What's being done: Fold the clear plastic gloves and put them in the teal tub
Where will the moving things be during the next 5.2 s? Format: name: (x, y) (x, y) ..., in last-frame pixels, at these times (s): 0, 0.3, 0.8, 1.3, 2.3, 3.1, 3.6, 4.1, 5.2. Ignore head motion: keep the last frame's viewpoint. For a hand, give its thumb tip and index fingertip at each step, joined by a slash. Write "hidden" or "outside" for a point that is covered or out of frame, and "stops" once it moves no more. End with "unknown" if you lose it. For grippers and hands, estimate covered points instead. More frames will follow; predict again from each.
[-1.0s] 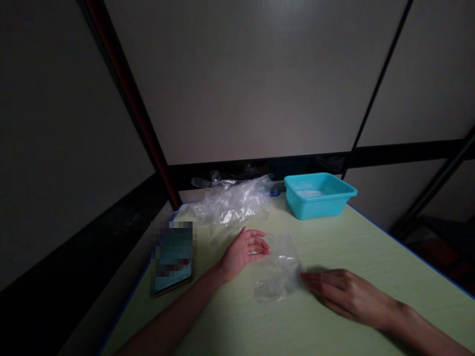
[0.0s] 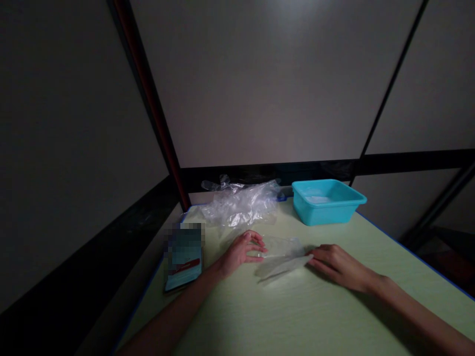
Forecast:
clear plastic glove: (283, 260) (282, 250) (279, 249) (279, 249) (276, 250) stops
left hand: (253, 234)/(259, 241) (255, 234)/(261, 237) (258, 238)/(261, 236) (262, 262)/(259, 226) (305, 298)/(309, 259) (306, 312)/(303, 263) (301, 314)/(301, 266) (304, 315)/(301, 267) (300, 316)/(302, 262)
right hand: (308, 259)/(314, 270) (301, 243)/(302, 249) (298, 243)/(295, 226) (298, 244)/(293, 227) (316, 269)/(306, 267) (313, 267)/(303, 263) (315, 284)/(300, 278) (313, 299)/(293, 287) (315, 282)/(303, 278)

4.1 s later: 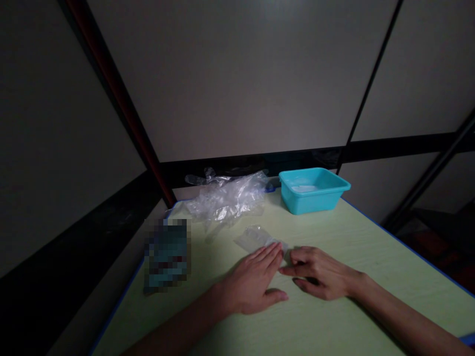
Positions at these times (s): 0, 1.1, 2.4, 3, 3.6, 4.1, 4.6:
left hand: (288, 301)/(286, 256) (284, 303)/(287, 251) (287, 303)/(285, 253) (288, 303)/(287, 254) (286, 305)/(288, 256) (286, 304)/(290, 257) (282, 280)/(281, 246)
right hand: (297, 286)/(278, 276) (299, 270)/(288, 267) (295, 275)/(284, 271) (294, 283)/(283, 279) (299, 254)/(289, 248) (296, 256)/(286, 251) (296, 257)/(287, 252)

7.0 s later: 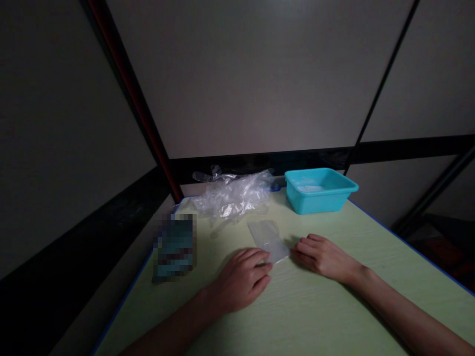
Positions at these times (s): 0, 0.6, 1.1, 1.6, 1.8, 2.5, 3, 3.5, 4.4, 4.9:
left hand: (270, 279)/(276, 270) (270, 279)/(276, 271) (266, 276)/(272, 262) (266, 262)/(271, 267) (268, 264)/(273, 271) (262, 248)/(254, 225) (264, 248)/(253, 225) (263, 249)/(253, 225) (258, 248)/(262, 231) (266, 260)/(271, 237)
right hand: (295, 255)/(299, 259) (292, 258)/(295, 261) (296, 255)/(288, 253) (292, 270)/(282, 256) (292, 267)/(284, 265) (285, 238)/(281, 224) (289, 238)/(284, 223) (289, 236)/(289, 217) (266, 262)/(269, 228) (277, 254)/(271, 230)

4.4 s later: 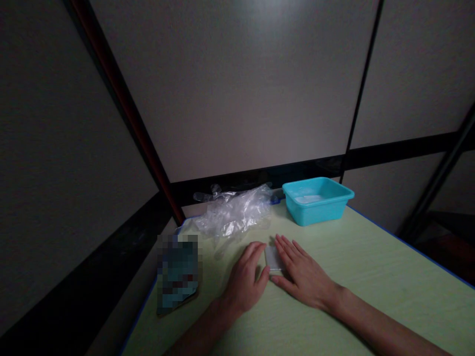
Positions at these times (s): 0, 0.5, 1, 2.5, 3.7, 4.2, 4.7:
clear plastic glove: (275, 258) (276, 256) (277, 261) (278, 263) (279, 257) (281, 257) (282, 251)
left hand: (263, 265)/(267, 246) (273, 278)/(276, 252) (279, 281)/(280, 253) (275, 281)/(281, 251) (260, 257)/(265, 240) (264, 265)/(271, 247) (272, 271)/(279, 258)
right hand: (273, 279)/(273, 243) (283, 269)/(275, 245) (280, 273)/(273, 248) (280, 284)/(275, 246) (291, 276)/(281, 254) (293, 267)/(296, 272) (298, 259)/(292, 260)

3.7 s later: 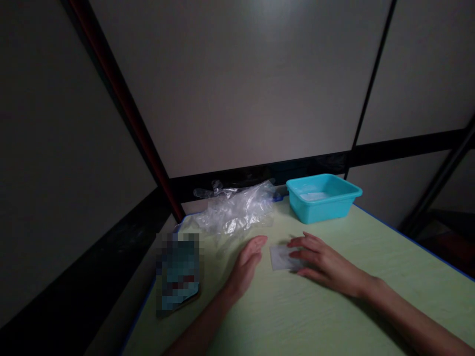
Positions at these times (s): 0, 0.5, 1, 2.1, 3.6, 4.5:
left hand: (265, 257)/(269, 240) (269, 266)/(275, 247) (277, 273)/(284, 259) (278, 255)/(272, 264) (283, 259)/(281, 260) (281, 259)/(277, 262)
right hand: (298, 278)/(286, 255) (300, 268)/(303, 273) (305, 260)/(299, 261) (289, 259)/(281, 245) (292, 255)/(285, 241) (295, 253)/(289, 230)

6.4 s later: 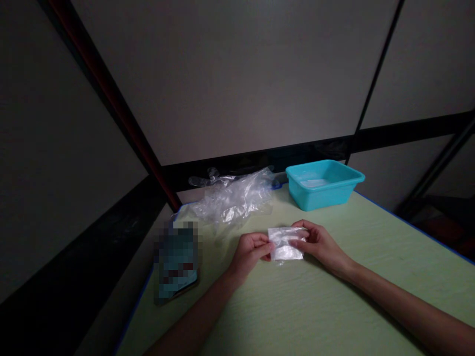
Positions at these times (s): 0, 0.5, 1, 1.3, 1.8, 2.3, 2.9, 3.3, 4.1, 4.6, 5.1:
clear plastic glove: (286, 243) (282, 238) (281, 238) (281, 238) (281, 238) (285, 244) (285, 241) (286, 235) (282, 248) (281, 246) (303, 244)
left hand: (278, 246)/(275, 247) (274, 241)/(273, 243) (273, 241)/(273, 243) (273, 241)/(272, 242) (273, 241)/(272, 241) (278, 246)/(277, 247) (277, 243)/(274, 246) (283, 246)/(279, 240) (265, 230)/(285, 236) (267, 235)/(279, 232) (288, 229)/(304, 227)
right hand: (291, 243)/(291, 233) (295, 235)/(297, 231) (297, 235)/(303, 238) (294, 237)/(299, 240) (301, 229)/(309, 228) (294, 239)/(289, 234) (289, 245)/(286, 219) (294, 234)/(292, 214) (302, 258)/(283, 251) (299, 224)/(290, 213) (299, 221)/(294, 208)

